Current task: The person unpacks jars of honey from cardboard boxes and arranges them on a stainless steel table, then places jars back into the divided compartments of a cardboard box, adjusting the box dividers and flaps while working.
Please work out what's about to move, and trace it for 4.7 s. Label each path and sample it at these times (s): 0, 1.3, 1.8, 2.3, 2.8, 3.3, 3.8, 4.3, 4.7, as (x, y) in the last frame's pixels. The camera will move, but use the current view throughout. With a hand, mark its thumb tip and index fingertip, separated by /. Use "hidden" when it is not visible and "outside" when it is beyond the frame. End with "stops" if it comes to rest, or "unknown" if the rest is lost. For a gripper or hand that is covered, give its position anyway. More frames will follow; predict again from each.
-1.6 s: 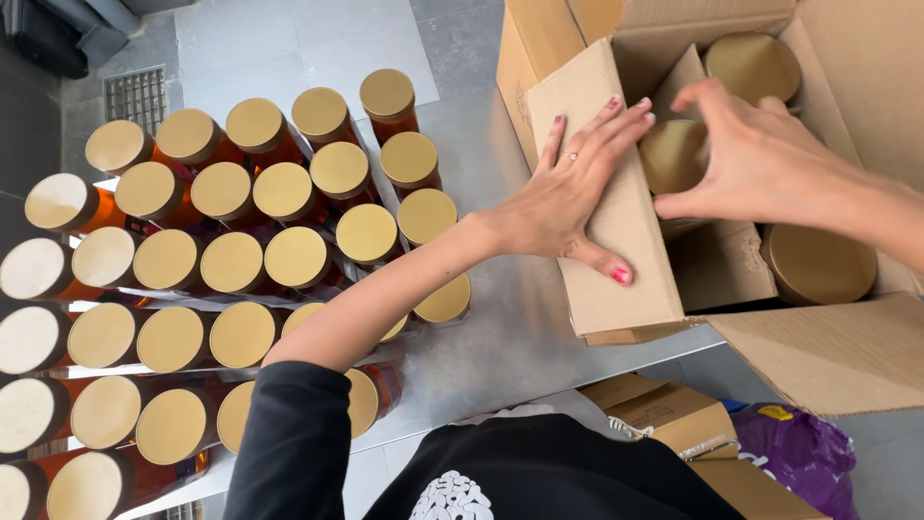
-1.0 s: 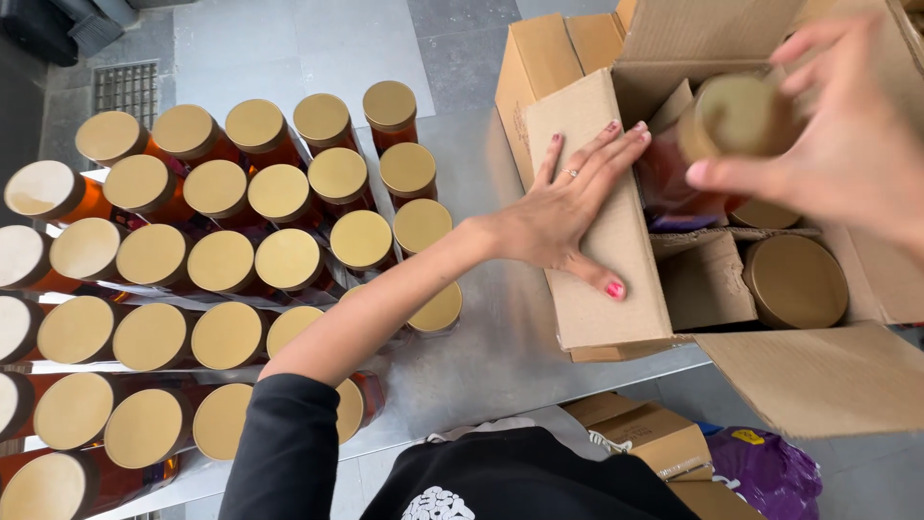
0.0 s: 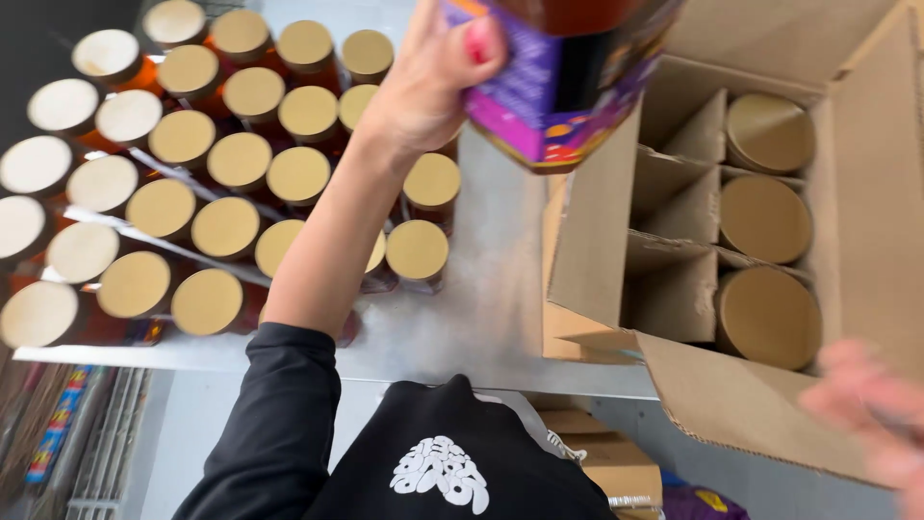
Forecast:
honey jar with gold lid: (570, 72) (415, 303) (381, 301) (371, 296) (358, 286) stops
honey jar with gold lid: (299, 313) (299, 313) (307, 297) (306, 304) (285, 292) stops
honey jar with gold lid: (768, 315) (768, 315) (768, 315) (768, 315) (768, 315) (768, 315) (741, 235) (740, 250) (753, 253)
left hand: (498, 54)/(489, 5) (230, 276)/(221, 249) (343, 327)/(266, 314) (344, 332)/(279, 320) (331, 337)/(280, 341) (481, 306)/(464, 317) (597, 283)/(644, 265) (596, 305)/(632, 295) (586, 304)/(640, 264)

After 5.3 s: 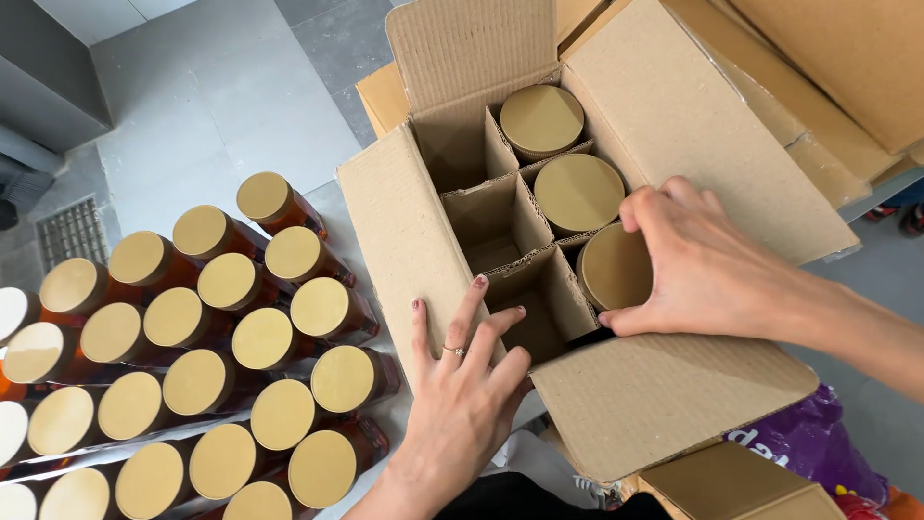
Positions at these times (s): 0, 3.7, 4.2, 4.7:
honey jar with gold lid: (616, 267) (357, 175) (348, 172) (348, 172)
honey jar with gold lid: (541, 121) (541, 121) (541, 121) (565, 109)
left hand: (514, 382)/(512, 370) (359, 194)/(374, 141) unknown

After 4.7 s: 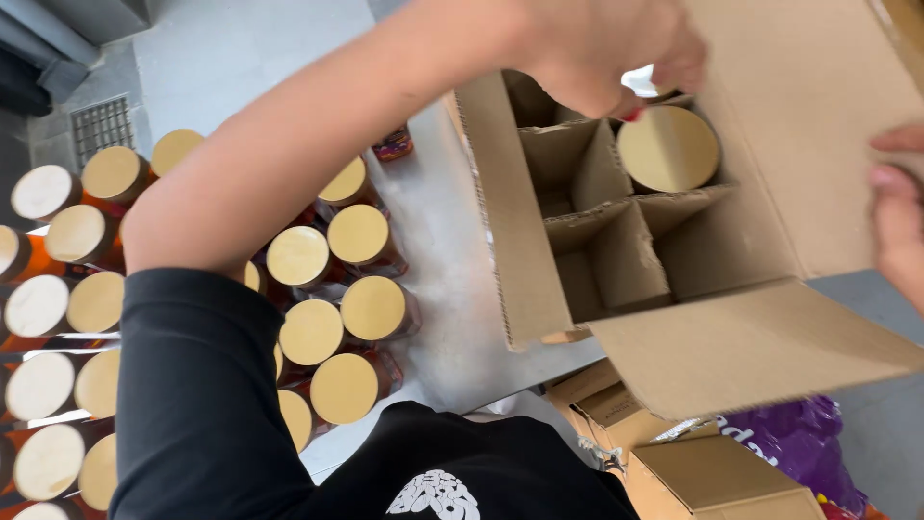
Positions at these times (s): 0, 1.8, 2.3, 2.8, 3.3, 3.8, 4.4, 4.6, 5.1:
honey jar with gold lid: (648, 81) hidden hidden (283, 242) (403, 334) (372, 332) (439, 145) (436, 148) (417, 164)

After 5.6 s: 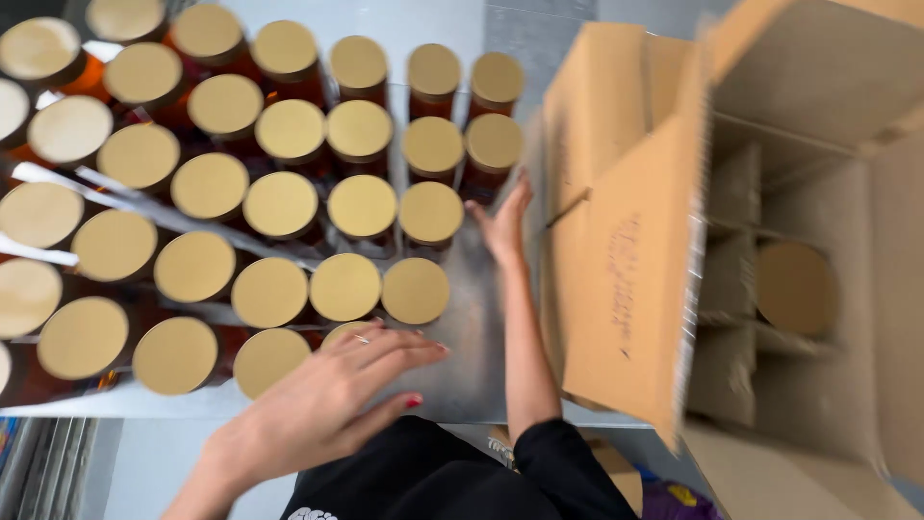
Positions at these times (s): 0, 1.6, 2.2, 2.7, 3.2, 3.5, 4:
honey jar with gold lid: (794, 289) (803, 290) outside (690, 229) (495, 151) (533, 233) (504, 270)
left hand: (413, 406)/(443, 353) (715, 288)/(810, 234) (795, 304)/outside unknown
right hand: (470, 203)/(524, 171) (724, 497)/(816, 432) (715, 490)/(807, 471) (743, 505)/(825, 484) (735, 475)/(811, 455) (730, 486)/(797, 467) (718, 506)/(788, 476)

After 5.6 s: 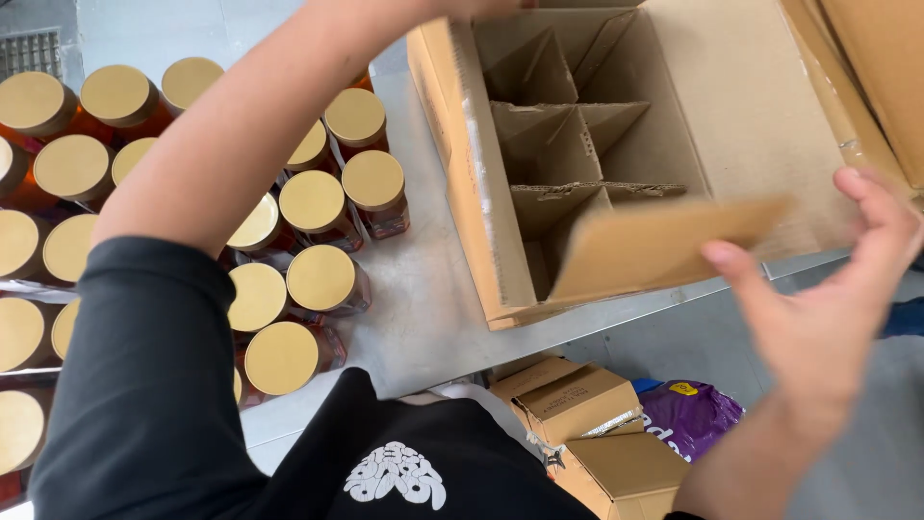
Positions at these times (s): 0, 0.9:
cardboard box with dividers: (589, 152) (566, 153)
right hand: (704, 260)/(826, 194) (573, 302)/(625, 238)

